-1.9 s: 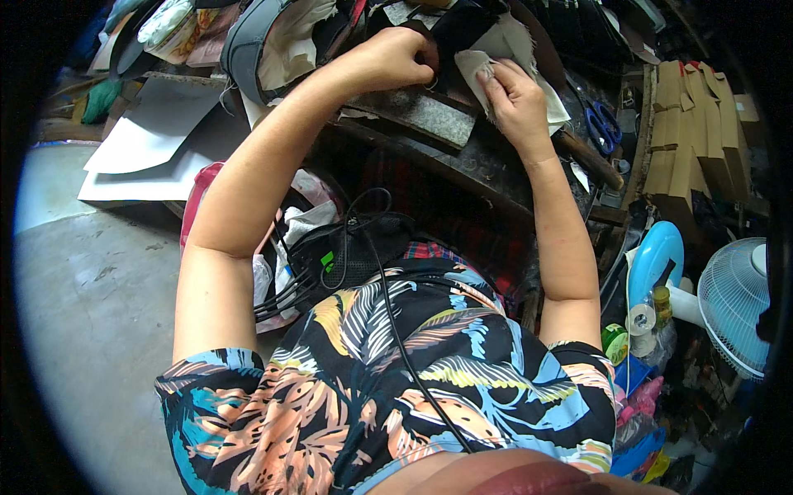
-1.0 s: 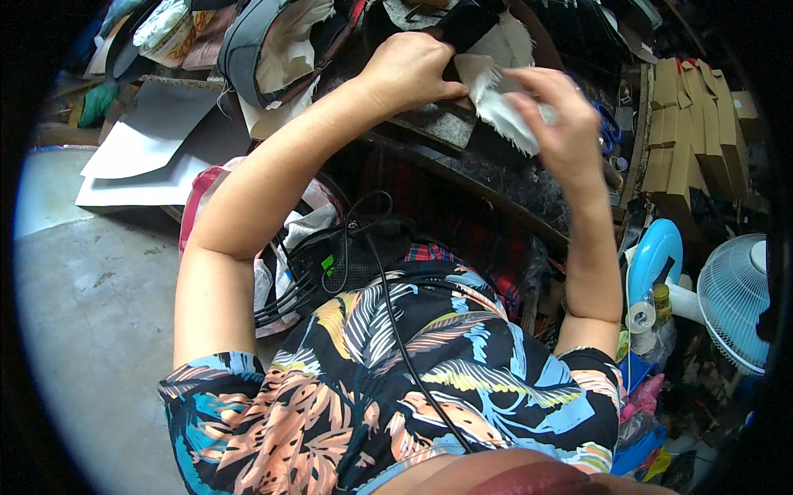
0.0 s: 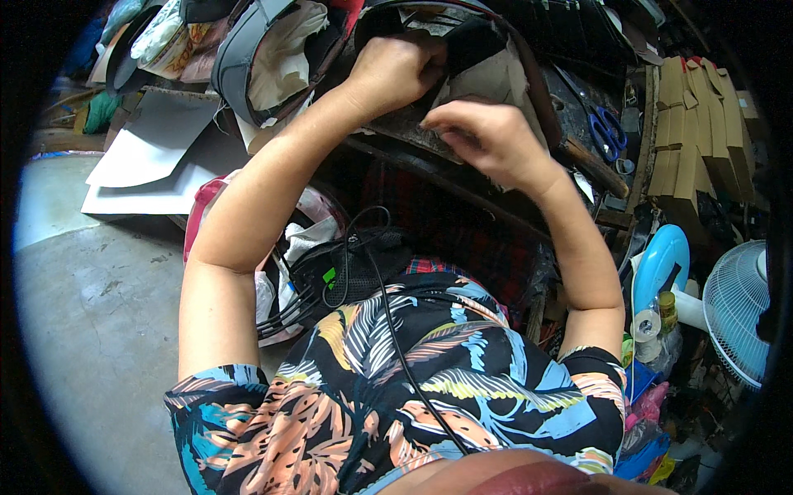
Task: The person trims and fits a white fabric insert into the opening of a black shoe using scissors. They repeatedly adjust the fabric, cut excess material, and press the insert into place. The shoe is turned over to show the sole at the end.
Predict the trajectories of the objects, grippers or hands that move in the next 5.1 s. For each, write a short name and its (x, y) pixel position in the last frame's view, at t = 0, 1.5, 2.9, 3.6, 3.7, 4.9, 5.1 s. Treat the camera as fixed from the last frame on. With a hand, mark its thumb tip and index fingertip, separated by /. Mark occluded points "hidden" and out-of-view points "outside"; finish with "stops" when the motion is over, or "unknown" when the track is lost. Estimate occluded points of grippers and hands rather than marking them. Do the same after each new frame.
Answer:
black shoe upper: (468, 40) (467, 47) (459, 53) (463, 57) stops
white fabric insert: (496, 89) (499, 103) (496, 97) (491, 114) (491, 115) (487, 138) (488, 139)
blue-handled scissors: (597, 120) (597, 120) (597, 120) (597, 120) (597, 120) (608, 127) (617, 136)
left hand: (437, 71)/(440, 59) (430, 74)/(424, 65) (427, 110)/(417, 85) (431, 102)/(414, 88) (433, 103)/(415, 88) (406, 93)/(416, 72) (413, 99)/(427, 77)
right hand: (456, 136)/(430, 119) (462, 122)/(456, 108) (440, 133)/(447, 116) (477, 105)/(474, 103) (480, 102)/(476, 100) (615, 144)/(612, 135) (595, 156)/(602, 137)

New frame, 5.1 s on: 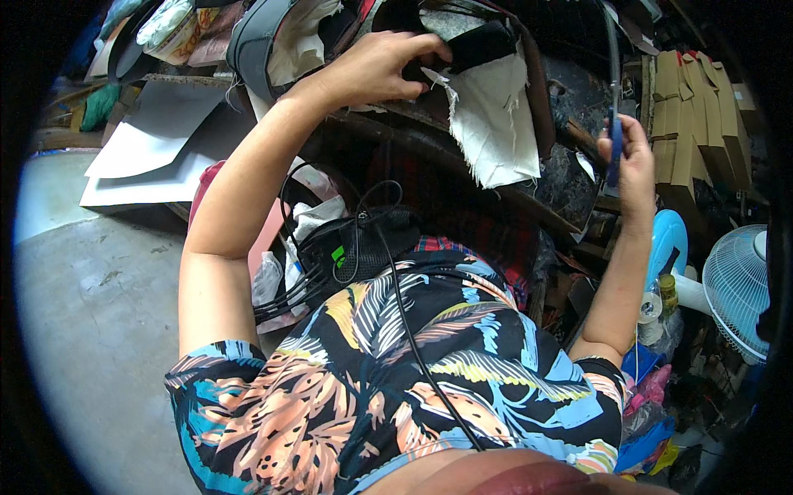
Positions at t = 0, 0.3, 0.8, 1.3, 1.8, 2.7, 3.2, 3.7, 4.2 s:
black shoe upper: (471, 43) (472, 33) (484, 34) (484, 34) (477, 43) stops
white fabric insert: (493, 119) (516, 102) (536, 91) (540, 89) (539, 92) (541, 100) stops
blue-handled scissors: (616, 118) (569, 72) (553, 160) (494, 179) (503, 188) (493, 175) (492, 182) (494, 181) (496, 160)
left hand: (422, 81)/(435, 60) (444, 82)/(446, 67) (465, 93)/(466, 82) (463, 101)/(467, 94) (474, 117)/(486, 112) (477, 119)/(481, 112) (477, 120)/(480, 114) (472, 114)/(473, 105) (470, 115)/(473, 105)
right hand: (595, 137)/(602, 120) (570, 93)/(581, 76) (561, 187)/(538, 177) (514, 186)/(463, 211) (519, 197)/(479, 219) (510, 182)/(466, 207) (515, 185)/(467, 214) (522, 181)/(466, 217) (526, 167)/(463, 199)

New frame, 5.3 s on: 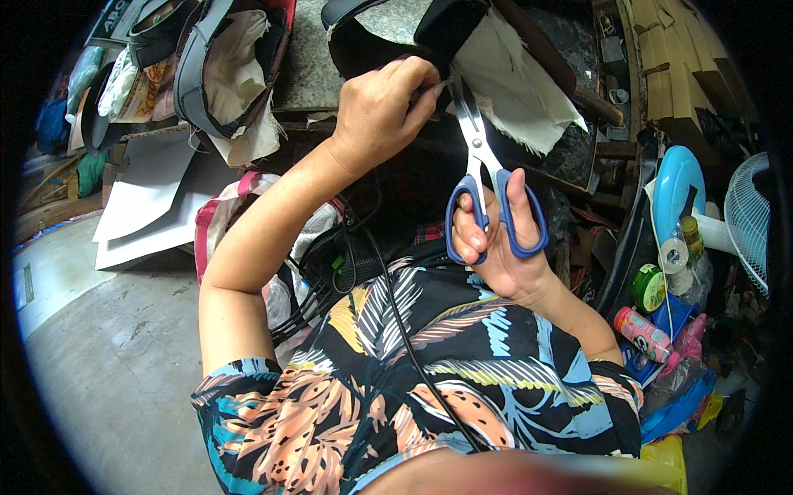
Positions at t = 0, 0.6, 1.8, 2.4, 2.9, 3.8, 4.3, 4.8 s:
black shoe upper: (436, 27) (439, 30) (437, 31) (440, 31) (442, 29) (445, 26) (451, 23) (461, 17)
blue-handled scissors: (481, 161) (474, 163) (484, 166) (484, 152) (478, 144) (478, 138) (531, 148) (517, 120)
left hand: (436, 88)/(430, 78) (435, 98)/(434, 85) (444, 106)/(448, 96) (445, 113)/(449, 102) (444, 112)/(448, 102) (403, 59)/(406, 48) (413, 68)/(422, 56) (435, 46)/(439, 38)
right hand: (528, 165)/(464, 206) (513, 165)/(457, 209) (530, 173)/(472, 218) (534, 158)/(476, 197) (526, 149)/(470, 189) (520, 144)/(467, 184) (524, 168)/(538, 170) (521, 145)/(549, 127)

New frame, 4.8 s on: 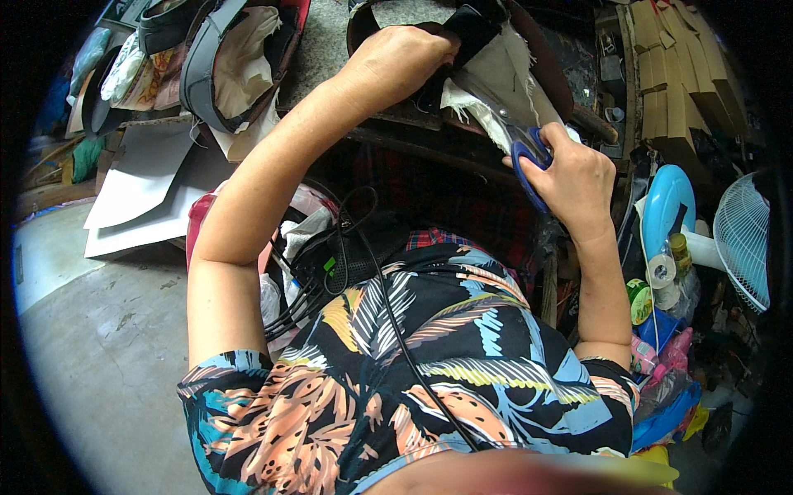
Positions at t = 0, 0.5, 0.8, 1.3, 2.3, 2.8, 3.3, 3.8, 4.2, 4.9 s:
black shoe upper: (468, 30) (469, 29) (469, 28) (468, 30) (432, 11) (429, 12) (431, 16) (437, 15) (435, 18) (433, 21)
white fabric insert: (506, 87) (504, 87) (505, 87) (500, 93) (480, 61) (482, 45) (479, 47) (479, 50) (472, 57) (479, 57)
blue-handled scissors: (514, 134) (515, 132) (519, 134) (521, 145) (555, 97) (575, 67) stops
left hand: (440, 56)/(445, 49) (443, 60)/(447, 51) (446, 60)/(450, 51) (442, 57)/(442, 49) (418, 79)/(397, 63) (417, 69)/(406, 57) (418, 57)/(411, 47) (421, 60)/(419, 53) (415, 59)/(417, 52) (413, 70)/(430, 57)
right hand: (517, 158)/(545, 142) (514, 157)/(548, 142) (517, 159)/(555, 145) (525, 161)/(555, 145) (533, 55)/(515, 37) (458, 88)/(454, 73) (444, 100)/(443, 83) (435, 116)/(440, 88) (445, 95)/(443, 72) (458, 90)/(452, 72)

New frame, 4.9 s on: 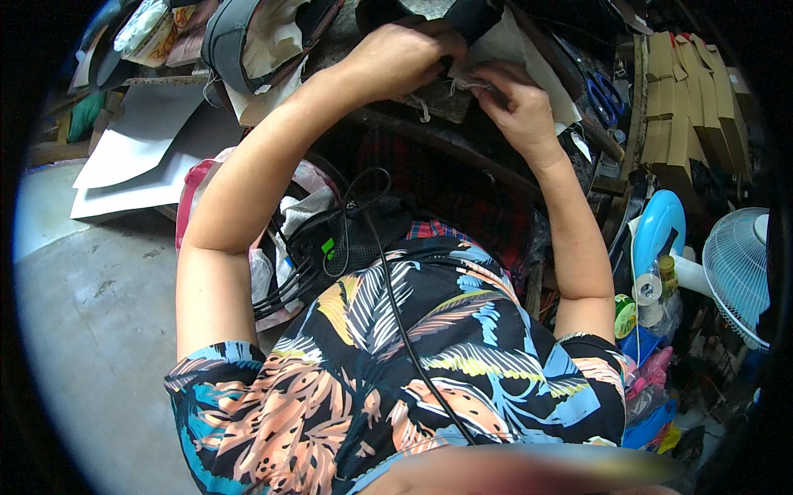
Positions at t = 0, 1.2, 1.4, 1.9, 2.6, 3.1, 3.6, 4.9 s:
black shoe upper: (468, 19) outside outside outside (417, 15) stops
white fabric insert: (514, 59) (470, 74) (478, 69) (486, 79) (479, 71) stops
left hand: (439, 62)/(458, 52) (395, 50)/(416, 34) (416, 51)/(427, 43) (444, 65)/(443, 14) outside (515, 1)/outside (553, 190)/(529, 150) outside
right hand: (479, 88)/(477, 71) (497, 47)/(482, 26) (502, 48)/(489, 28) (495, 19)/(512, 16) outside (607, 36)/outside (648, 17)/outside outside

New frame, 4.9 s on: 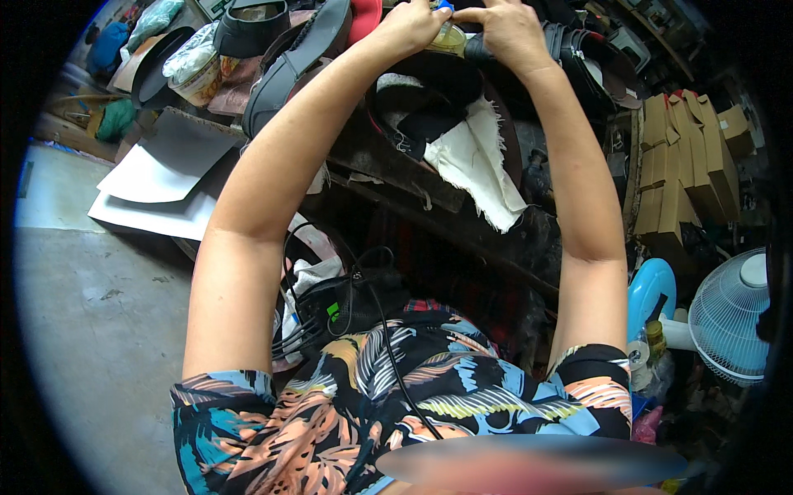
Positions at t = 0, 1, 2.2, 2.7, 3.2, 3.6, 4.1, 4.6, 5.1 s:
black shoe upper: (431, 105) (415, 91) (424, 104) stops
white fabric insert: (477, 163) (452, 192) (458, 188) (456, 190) (458, 188) (457, 188) (456, 190) (456, 189) (458, 184)
left hand: (445, 17)/(440, 15) (456, 117)/(455, 99) (459, 108)/(456, 94) (455, 95)/(457, 90) stops
right hand: (470, 32)/(460, 22) (467, 116)/(491, 72) (475, 124)/(482, 99) (470, 129)/(469, 116) (487, 129)/(477, 116) (475, 129)/(471, 114) (464, 135)/(460, 112) (474, 120)/(486, 112) (490, 108)/(496, 106)

